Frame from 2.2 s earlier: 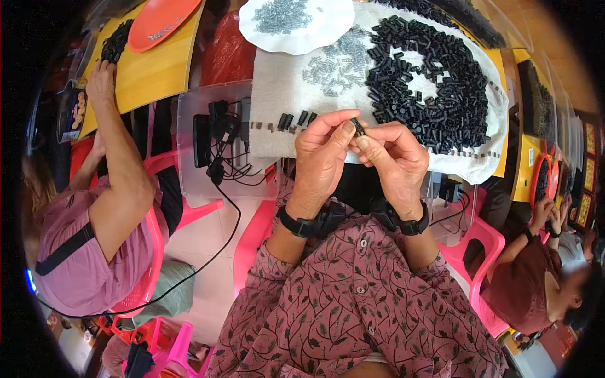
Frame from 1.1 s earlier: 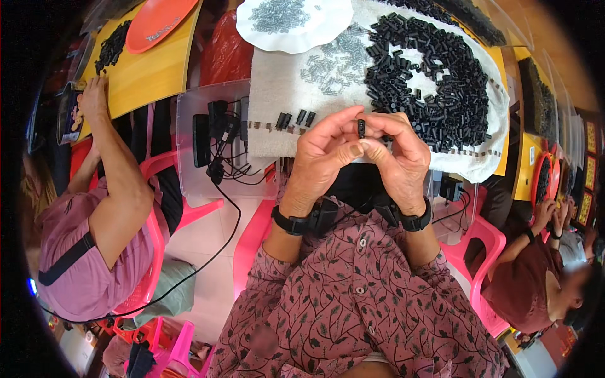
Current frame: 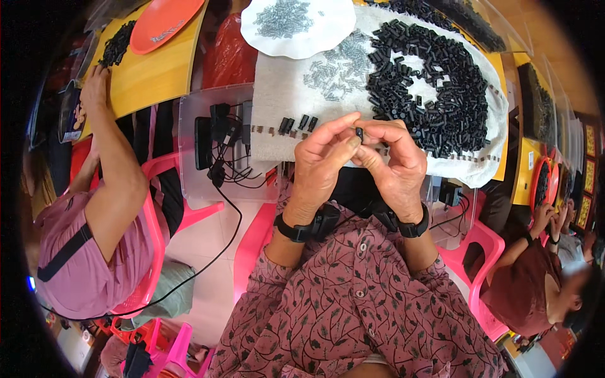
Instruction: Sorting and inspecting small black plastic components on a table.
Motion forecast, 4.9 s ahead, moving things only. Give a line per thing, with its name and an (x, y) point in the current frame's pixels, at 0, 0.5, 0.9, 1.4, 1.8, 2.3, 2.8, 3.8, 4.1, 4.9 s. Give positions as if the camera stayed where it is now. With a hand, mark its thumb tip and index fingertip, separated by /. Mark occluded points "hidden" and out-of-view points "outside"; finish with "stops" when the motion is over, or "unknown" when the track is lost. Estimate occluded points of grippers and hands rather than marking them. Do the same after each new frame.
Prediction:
small black plastic cylinder: (359, 135) (314, 121) hidden hidden hidden hidden hidden hidden hidden hidden
small black plastic cylinder: hidden hidden hidden hidden hidden hidden (386, 142) (365, 130) stops
left hand: (354, 142)/(355, 114) (316, 125)/(309, 109) (299, 121)/(297, 104) (304, 120)/(304, 107) (347, 129)/(348, 120) (373, 144)/(374, 135) (374, 142)/(377, 133) (355, 133)/(361, 118) stops
right hand: (359, 147)/(368, 132) (375, 141)/(376, 126) (372, 136)/(373, 129) (353, 128)/(354, 126) (387, 134)/(391, 134) (421, 130)/(422, 131) (398, 137)/(400, 136) (384, 143)/(386, 141) (383, 146)/(385, 144) (379, 147)/(385, 147)

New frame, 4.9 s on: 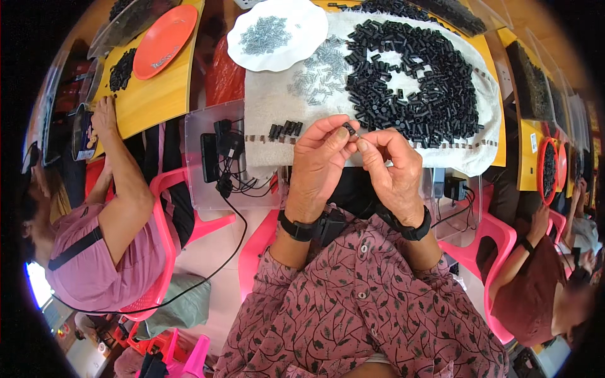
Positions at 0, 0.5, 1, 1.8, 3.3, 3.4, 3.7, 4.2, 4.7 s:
small black plastic cylinder: (349, 129) (350, 130) (352, 133) (329, 130) (330, 129) (330, 129) (330, 129) (335, 129) (339, 129)
left hand: (338, 134)/(342, 115) (340, 133)/(345, 118) (342, 135)/(347, 121) (320, 132)/(326, 117) unknown
right hand: (362, 143)/(367, 142) (361, 141)/(366, 141) (360, 142)/(365, 141) (352, 137)/(356, 134) (432, 114)/(426, 105) (435, 113)/(431, 105) (429, 106)/(430, 103) (424, 101)/(430, 101) (418, 104)/(422, 99)

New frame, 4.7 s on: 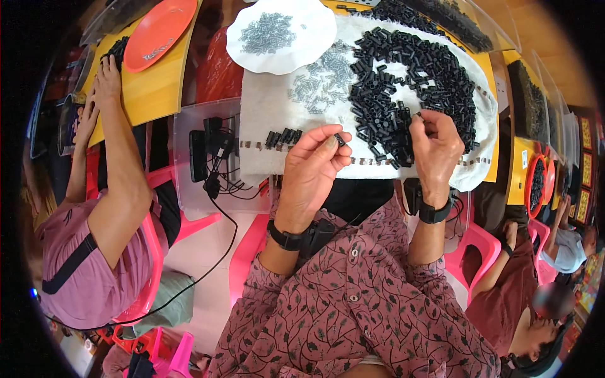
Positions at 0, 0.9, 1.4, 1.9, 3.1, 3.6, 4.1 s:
small black plastic cap: (417, 115) (356, 146) (349, 145) (348, 146) (347, 145) hidden hidden
right hand: (419, 119)/(424, 114) (355, 152)/(358, 142) (351, 153)/(351, 144) (349, 154)/(350, 144) (346, 153)/(352, 145) (345, 155)/(353, 151) (343, 156)/(354, 151)

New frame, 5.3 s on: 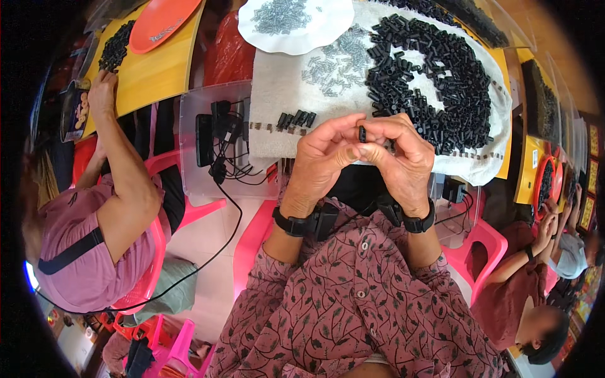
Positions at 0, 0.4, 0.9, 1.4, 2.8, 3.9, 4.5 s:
left hand: (358, 148)/(360, 113) (358, 148)/(361, 117) (353, 140)/(354, 113) (301, 128)/(294, 118) (355, 111)/(351, 108) (348, 113)/(348, 108) (343, 116)/(346, 109)
right hand: (356, 146)/(365, 126) (356, 146)/(370, 136) (356, 145)/(363, 127) (386, 128)/(389, 116) (400, 124)/(402, 118) (439, 114)/(434, 98) (435, 106)/(436, 99)

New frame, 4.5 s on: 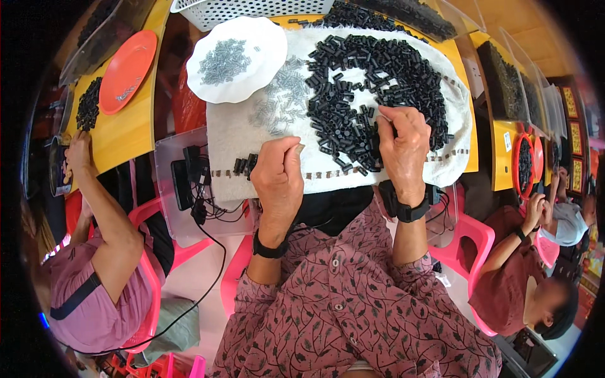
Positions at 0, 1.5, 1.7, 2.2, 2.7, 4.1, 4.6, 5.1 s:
small black plastic cylinder: hidden (330, 144) (323, 149) (320, 151) (315, 148) (319, 150) (317, 153) (310, 150)
left hand: (294, 149)/(295, 142) (312, 147)/(319, 141) (310, 149)/(317, 142) (306, 151)/(315, 143) (305, 153)/(308, 133) (313, 161)/(315, 142) (314, 160)/(318, 142) (305, 157)/(310, 137)
right hand: (385, 119)/(384, 112) (340, 149)/(346, 144) (328, 155)/(333, 149) (326, 157)/(327, 151) (334, 150)/(336, 147) (331, 153)/(333, 146) (330, 155)/(326, 149) (328, 158)/(323, 151)

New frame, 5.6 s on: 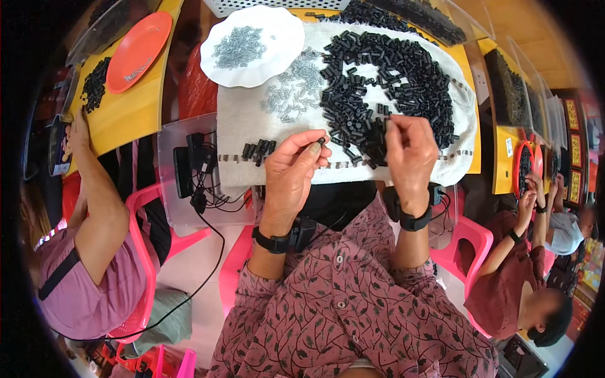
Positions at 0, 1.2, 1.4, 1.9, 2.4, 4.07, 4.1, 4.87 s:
small black plastic cap: hidden hidden (382, 113) (348, 137) (337, 140) (334, 143) (334, 144) (335, 148)
right hand: (393, 126)/(394, 121) (397, 115)/(398, 111) (386, 119)/(386, 115) (348, 142)/(354, 129) (342, 148)/(342, 140) (341, 152)/(338, 147) stops

